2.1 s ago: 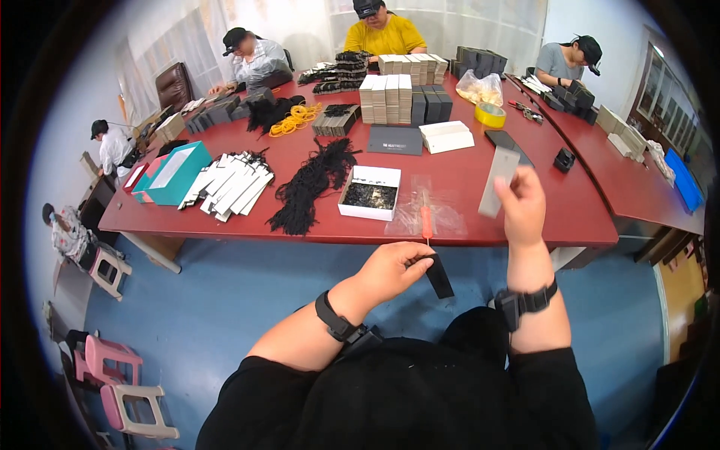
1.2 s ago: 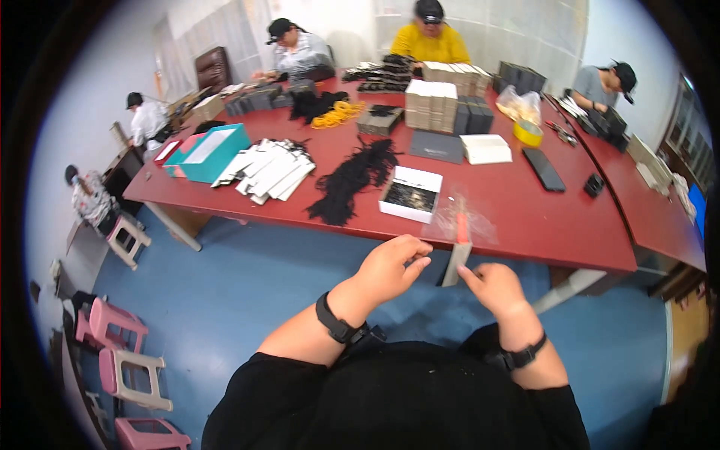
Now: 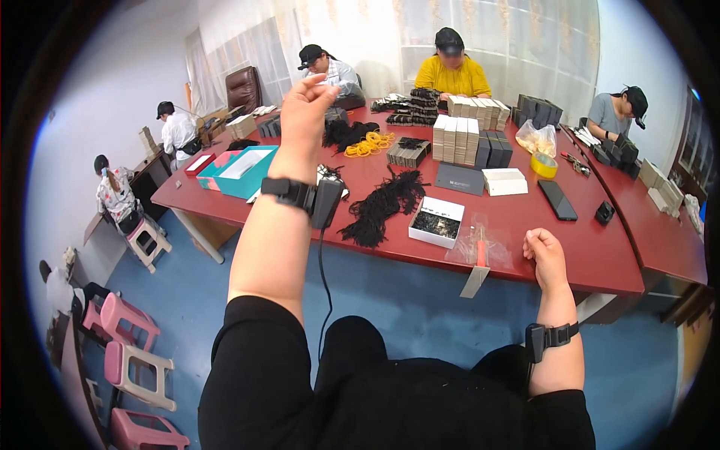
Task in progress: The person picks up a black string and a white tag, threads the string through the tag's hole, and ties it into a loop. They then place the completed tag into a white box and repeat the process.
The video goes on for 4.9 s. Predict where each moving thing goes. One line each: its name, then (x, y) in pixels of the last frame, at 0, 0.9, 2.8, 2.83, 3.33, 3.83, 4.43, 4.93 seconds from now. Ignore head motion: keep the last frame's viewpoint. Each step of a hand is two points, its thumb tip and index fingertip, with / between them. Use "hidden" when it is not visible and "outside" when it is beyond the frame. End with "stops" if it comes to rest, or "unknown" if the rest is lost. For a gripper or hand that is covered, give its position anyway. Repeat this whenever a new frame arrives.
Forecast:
black string: hidden hidden (466, 239) (466, 240) (470, 245) (458, 298) (477, 295) (468, 303)
left hand: (342, 92)/(334, 83) (424, 221)/(425, 215) (452, 236)/(454, 229) (455, 238)/(457, 229) (465, 248)/(467, 241) (482, 263)/(485, 246) (434, 285)/(427, 281) (455, 286)/(462, 278)
right hand: (529, 232)/(526, 241) (502, 235)/(500, 237) (476, 250)/(477, 253) (476, 251)/(477, 254) (472, 252)/(471, 252) (493, 243)/(487, 241) (525, 262)/(523, 261) (468, 281)/(462, 281)

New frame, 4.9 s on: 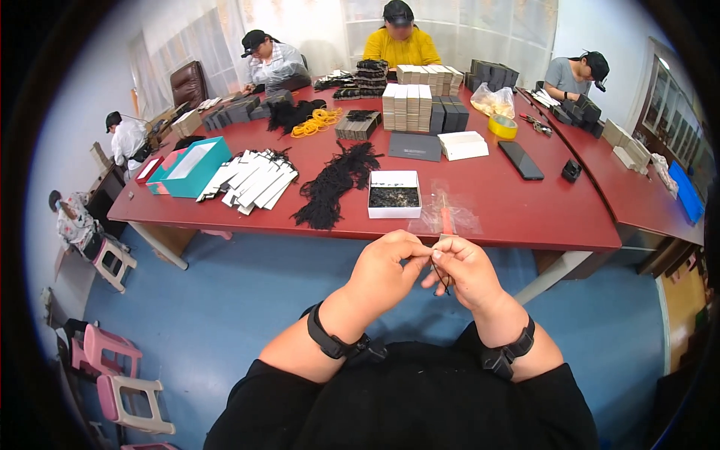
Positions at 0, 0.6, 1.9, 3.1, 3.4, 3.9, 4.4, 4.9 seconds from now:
black string: (440, 276) (430, 263) (451, 279) (426, 233) (425, 222) (425, 240) (417, 241) (422, 266)
small metal safety pin: hidden hidden hidden (425, 226) (421, 217) (423, 237) (415, 237) (415, 232)
left hand: (424, 259)/(431, 249) (425, 266)/(421, 262) (413, 253)/(412, 244) (415, 229)/(423, 229) (417, 225)/(422, 225) (419, 248)/(419, 246) (410, 245)/(412, 244) (419, 239)/(413, 235)
right hand: (437, 251)/(430, 253) (431, 261)/(428, 266) (430, 247)/(427, 251) (427, 240)/(426, 227) (428, 227)/(423, 217) (435, 242)/(436, 237) (425, 248)/(426, 240) (429, 230)/(420, 234)

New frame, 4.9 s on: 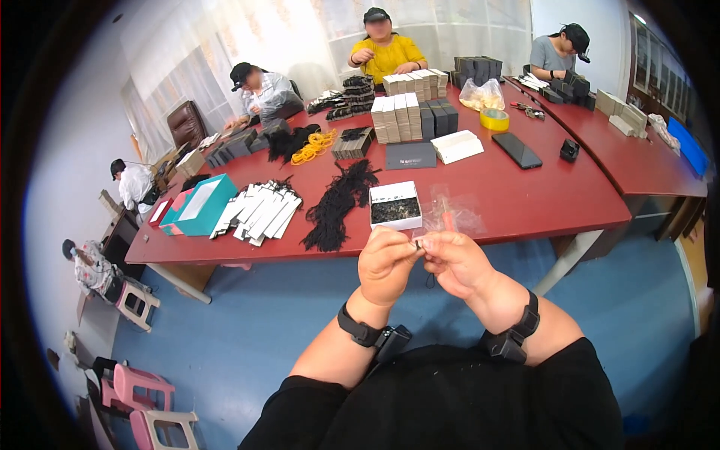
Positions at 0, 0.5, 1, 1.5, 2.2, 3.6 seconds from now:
black string: (429, 276) (425, 263) (429, 262) (432, 260) (449, 281) (430, 274)
small metal safety pin: (417, 244) (422, 262) hidden hidden hidden hidden
left hand: (422, 250)/(415, 247) (422, 267)/(418, 262) (424, 283)/(427, 278) (432, 267)/(432, 262) (427, 267)/(423, 257) (408, 284)/(407, 283)
right hand: (430, 240)/(422, 245) (431, 262)/(432, 260) (437, 286)/(435, 281) (436, 263)/(436, 260) (434, 255)/(431, 259) (452, 260)/(450, 254)

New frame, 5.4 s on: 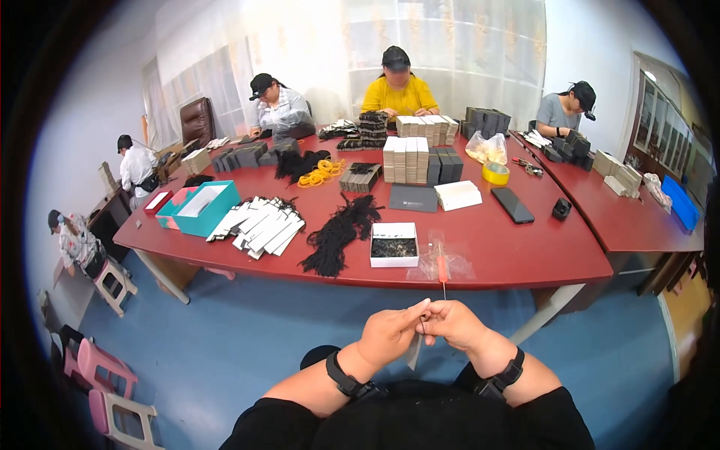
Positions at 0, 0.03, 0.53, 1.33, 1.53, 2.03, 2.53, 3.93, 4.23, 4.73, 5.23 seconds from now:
white paper tag: (414, 350) (411, 349) (412, 321) (321, 211) hidden hidden hidden hidden hidden hidden hidden
black string: (423, 322) (422, 323) (433, 298) hidden hidden hidden hidden hidden hidden hidden hidden
white paper tag: hidden hidden hidden hidden hidden (455, 204) (454, 204) (442, 311) (438, 303) stops
black paper tag: hidden hidden hidden hidden hidden (412, 208) (406, 211) (434, 292) (430, 298) stops
left hand: (418, 320)/(431, 303) (416, 320)/(428, 301) (422, 327)/(425, 293) (326, 231)/(316, 209) (299, 223)/(294, 204) (387, 212)/(391, 199) (384, 215)/(386, 204) (429, 299)/(434, 286) (425, 300)/(427, 286) (333, 235)/(328, 232) (321, 211)/(319, 212)
right hand: (419, 324)/(408, 318) (418, 324)/(408, 318) (451, 278)/(444, 277) (481, 245)/(476, 238) (478, 209)/(477, 205) (465, 212)/(462, 199) (467, 213)/(467, 206) (443, 310)/(444, 313) (440, 312)/(449, 316) (478, 240)/(475, 251) (478, 243)/(476, 251)

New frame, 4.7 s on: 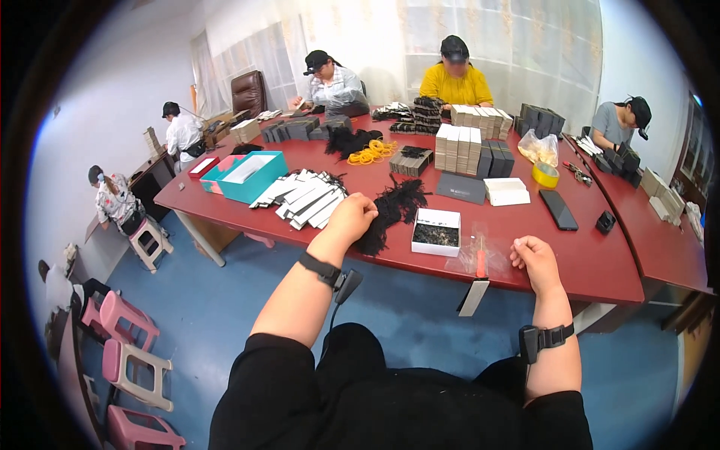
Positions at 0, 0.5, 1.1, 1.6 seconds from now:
black string: hidden (368, 202) (460, 237) (499, 255)
left hand: (375, 216)/(371, 212) (367, 190)/(364, 191) (453, 219)/(448, 216) (478, 291)/(473, 292)
right hand: (518, 241)/(515, 251) (518, 243)/(515, 252) (488, 251)/(467, 248) (499, 261)/(490, 261)

